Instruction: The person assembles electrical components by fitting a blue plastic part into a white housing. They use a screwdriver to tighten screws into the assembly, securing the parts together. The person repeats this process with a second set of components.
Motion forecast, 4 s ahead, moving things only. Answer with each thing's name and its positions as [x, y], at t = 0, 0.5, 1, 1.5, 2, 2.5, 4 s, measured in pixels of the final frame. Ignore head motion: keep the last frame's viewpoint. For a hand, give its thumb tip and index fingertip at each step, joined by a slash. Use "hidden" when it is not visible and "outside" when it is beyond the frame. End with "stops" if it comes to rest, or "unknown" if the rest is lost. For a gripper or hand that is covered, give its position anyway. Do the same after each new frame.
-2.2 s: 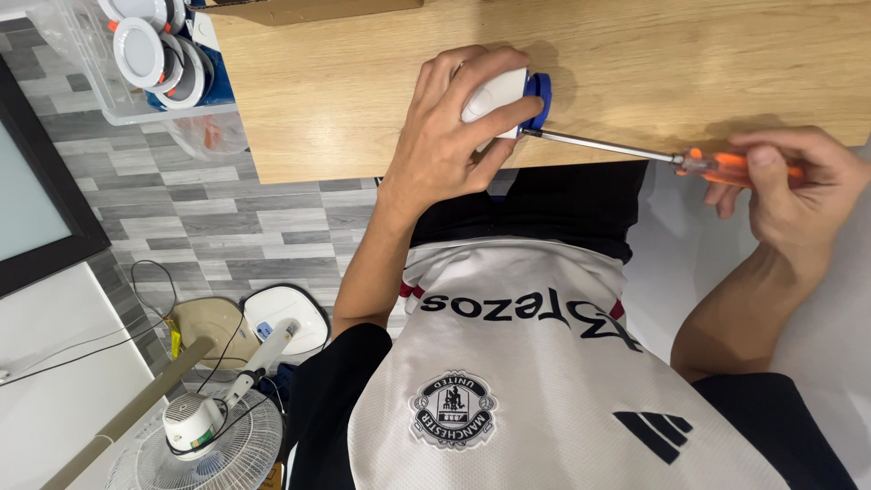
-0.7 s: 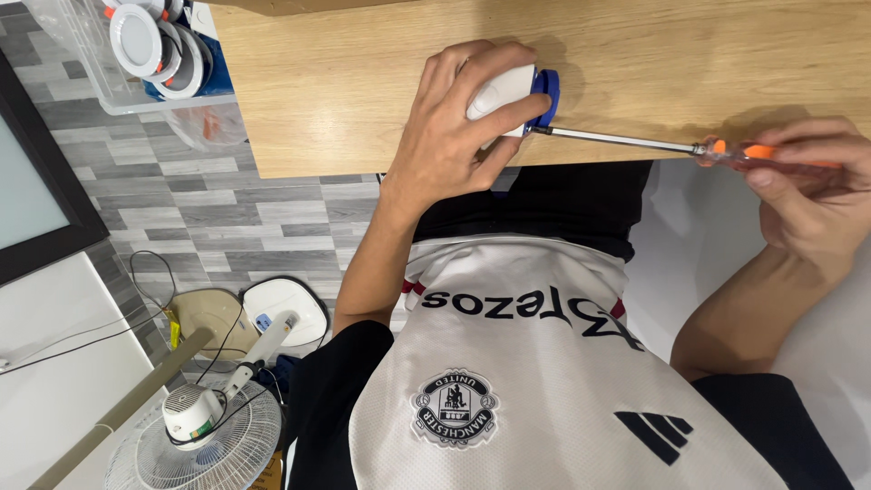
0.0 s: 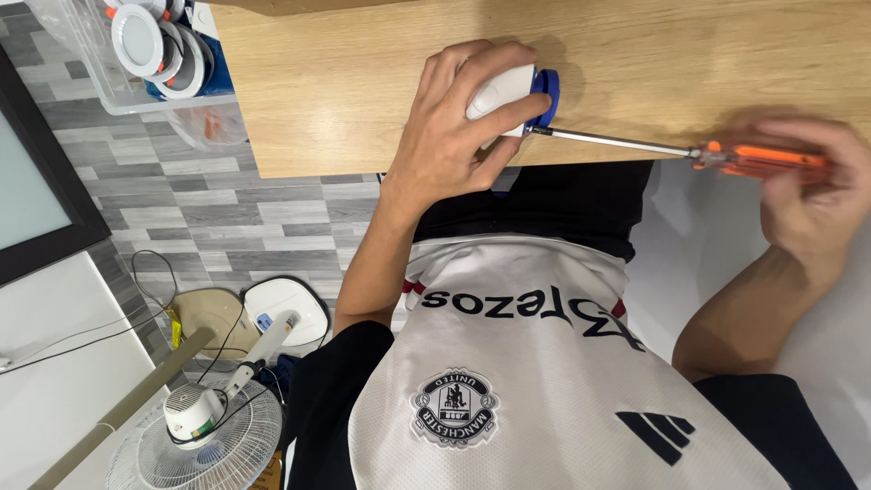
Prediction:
orange-handled screwdriver: [700, 154] [698, 156] [701, 145] [706, 151] [723, 150] [788, 149] [709, 150]
white socket housing: [502, 99] [502, 99] [502, 99] [499, 100] [498, 102] [491, 113] [497, 125]
blue plastic socket insert: [546, 97] [546, 96] [545, 96] [544, 98] [541, 98] [537, 113] [538, 117]
small metal screw: hidden [526, 129] [529, 127] [530, 125] [534, 124] [440, 33] hidden
left hand: [518, 129]/[546, 108] [528, 139]/[546, 107] [532, 135]/[545, 111] [530, 140]/[544, 115] [540, 137]/[541, 119] [430, 62]/[427, 52] [529, 152]/[541, 131]
right hand: [757, 167]/[769, 114] [741, 158]/[767, 122] [739, 173]/[773, 148] [761, 162]/[765, 137] [745, 162]/[785, 153] [838, 171]/[870, 165] [804, 168]/[809, 145]

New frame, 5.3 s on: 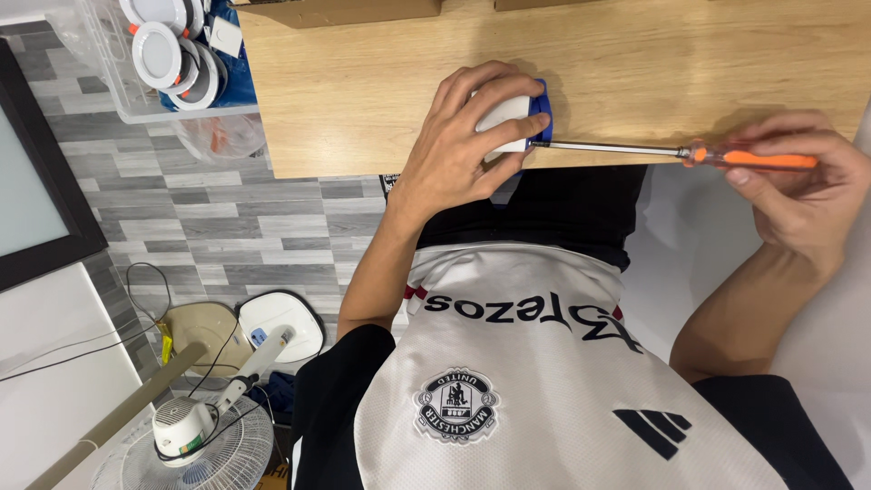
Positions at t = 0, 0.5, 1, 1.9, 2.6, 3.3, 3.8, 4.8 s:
orange-handled screwdriver: [687, 154] [687, 152] [686, 149] [683, 155] [690, 152] [691, 150] [698, 156] [774, 192]
white socket housing: [504, 124] [503, 124] [502, 125] [501, 121] [506, 123] [504, 124] [508, 124] [501, 146]
blue plastic socket insert: [542, 112] [541, 110] [539, 111] [541, 111] [546, 113] [543, 113] [547, 115] [541, 142]
left hand: [528, 151]/[548, 131] [527, 151]/[547, 130] [528, 152]/[547, 132] [530, 154]/[544, 132] [531, 154]/[546, 132] [533, 151]/[545, 135] [536, 152]/[548, 137] [438, 60]/[422, 55]
right hand: [727, 170]/[758, 143] [739, 166]/[763, 140] [740, 153]/[756, 131] [759, 134]/[745, 127] [747, 140]/[757, 125] [741, 154]/[767, 106] [732, 170]/[767, 157] [789, 193]/[827, 211]

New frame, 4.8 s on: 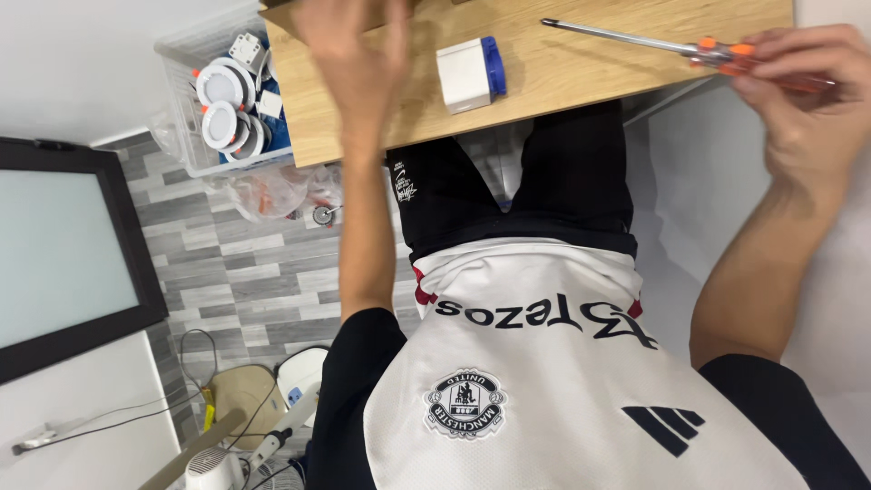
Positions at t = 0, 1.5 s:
orange-handled screwdriver: [694, 52] [577, 19]
left hand: [400, 7]/[386, 3] [476, 56]/[486, 37]
right hand: [728, 74]/[764, 74] [493, 109]/[505, 42]

